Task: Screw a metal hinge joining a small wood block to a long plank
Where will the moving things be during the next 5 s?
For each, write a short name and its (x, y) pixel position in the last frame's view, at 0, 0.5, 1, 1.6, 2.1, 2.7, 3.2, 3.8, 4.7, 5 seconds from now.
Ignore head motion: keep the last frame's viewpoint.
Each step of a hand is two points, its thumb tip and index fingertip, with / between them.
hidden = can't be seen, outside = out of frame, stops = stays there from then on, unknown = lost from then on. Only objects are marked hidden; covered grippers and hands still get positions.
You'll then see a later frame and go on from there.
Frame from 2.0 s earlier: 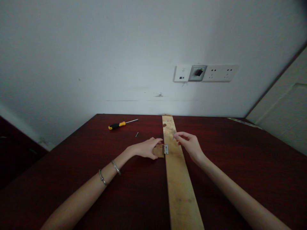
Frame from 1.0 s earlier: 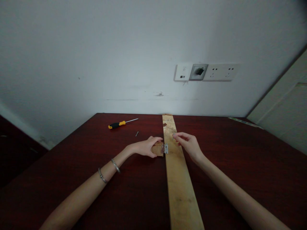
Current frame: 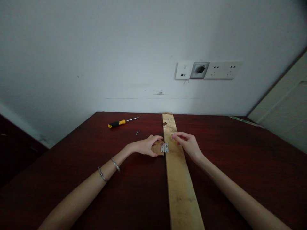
small metal screw: (172, 137) (162, 140) (162, 141) (162, 143) (162, 143) (163, 144) (163, 144) hidden hidden hidden
left hand: (156, 157)/(164, 140) (157, 157)/(162, 133) (157, 157)/(163, 134) (157, 157)/(162, 133) (157, 157)/(162, 133) (157, 156)/(162, 133) (157, 156)/(163, 134) (157, 157)/(163, 134) (148, 133)/(151, 130) (133, 129)/(134, 131)
right hand: (173, 136)/(172, 137) (164, 139)/(162, 139) (163, 140)/(162, 141) (163, 141)/(162, 142) (163, 142)/(162, 144) (164, 143)/(163, 145) (163, 143)/(163, 145) (168, 139)/(164, 140) (175, 132)/(171, 135) (177, 131)/(174, 134)

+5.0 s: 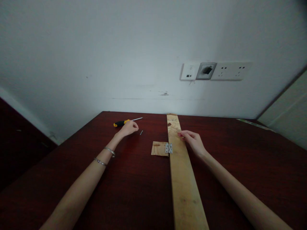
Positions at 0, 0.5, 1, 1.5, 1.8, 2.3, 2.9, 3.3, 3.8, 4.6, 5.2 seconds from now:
small metal screw: (141, 133) (142, 132) (142, 132) (159, 128) (172, 128) (176, 131) (176, 133) (177, 135) (173, 140) (168, 148) (168, 150)
left hand: (138, 129)/(138, 130) (142, 133)/(140, 133) (140, 134)/(140, 134) (156, 130)/(156, 130) (170, 130)/(170, 129) (175, 132)/(174, 131) (175, 133)/(174, 132) (166, 141)/(168, 131) (162, 160)/(166, 139) (165, 160)/(165, 144) (164, 160)/(164, 144)
right hand: (181, 132)/(178, 134) (181, 134)/(178, 136) (181, 134)/(178, 136) (177, 135)/(174, 134) (177, 132)/(175, 131) (176, 132)/(174, 131) (176, 133)/(175, 133) (176, 134)/(176, 135) (173, 139)/(172, 140) (167, 147)/(167, 147) (167, 148)/(167, 148)

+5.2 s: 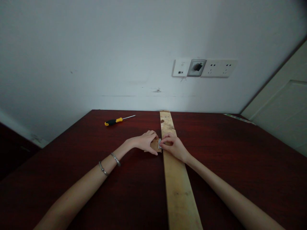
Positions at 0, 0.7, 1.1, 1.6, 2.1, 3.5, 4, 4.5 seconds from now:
right hand: (160, 145)/(160, 145) (161, 146)/(160, 147) (161, 146)/(160, 147) (162, 147)/(161, 148) (162, 148)/(160, 147) (169, 138)/(166, 138) stops

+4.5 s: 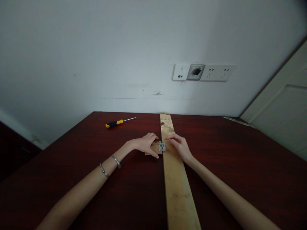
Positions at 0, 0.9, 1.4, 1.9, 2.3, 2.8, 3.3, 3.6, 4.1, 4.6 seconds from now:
yellow and black screwdriver: (120, 122) (119, 122) (119, 122) (130, 112) (154, 112) (160, 117) (164, 115) (168, 114) (175, 119) (173, 124)
left hand: (158, 160)/(160, 141) (118, 122)/(117, 118) (117, 126)/(117, 123) (130, 117)/(131, 118) (153, 119)/(154, 120) (162, 123)/(164, 123) (165, 126)/(163, 130) (167, 122)/(167, 112) (178, 118)/(177, 111) (176, 121)/(175, 115)
right hand: (169, 140)/(167, 140) (171, 136)/(168, 138) (170, 137)/(168, 139) (169, 138)/(167, 140) (171, 133)/(169, 134) (165, 134)/(165, 130) (168, 131)/(167, 128) (182, 119)/(182, 118) (177, 98)/(186, 106) (175, 104)/(171, 103)

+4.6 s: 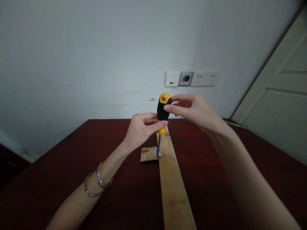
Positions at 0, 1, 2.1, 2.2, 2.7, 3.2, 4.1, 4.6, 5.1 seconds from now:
left hand: (168, 123)/(167, 118) (154, 165)/(156, 142) (153, 166)/(155, 149) stops
right hand: (164, 107)/(162, 107) (168, 113)/(166, 110) (164, 116)/(163, 113) (164, 116)/(163, 113) (163, 117)/(163, 114) (160, 121)/(162, 109) (159, 120)/(163, 110) (161, 122)/(158, 109) (163, 120)/(157, 108)

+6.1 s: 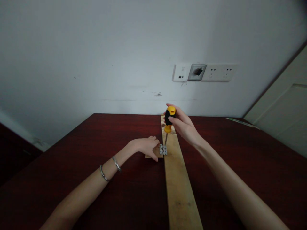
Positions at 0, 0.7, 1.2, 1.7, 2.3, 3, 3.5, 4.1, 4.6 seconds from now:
right hand: (169, 118)/(167, 107) (170, 117)/(165, 110) (165, 119)/(167, 110) (167, 118)/(165, 115) (164, 118)/(166, 115) (166, 120)/(168, 115) (168, 119)/(164, 113) stops

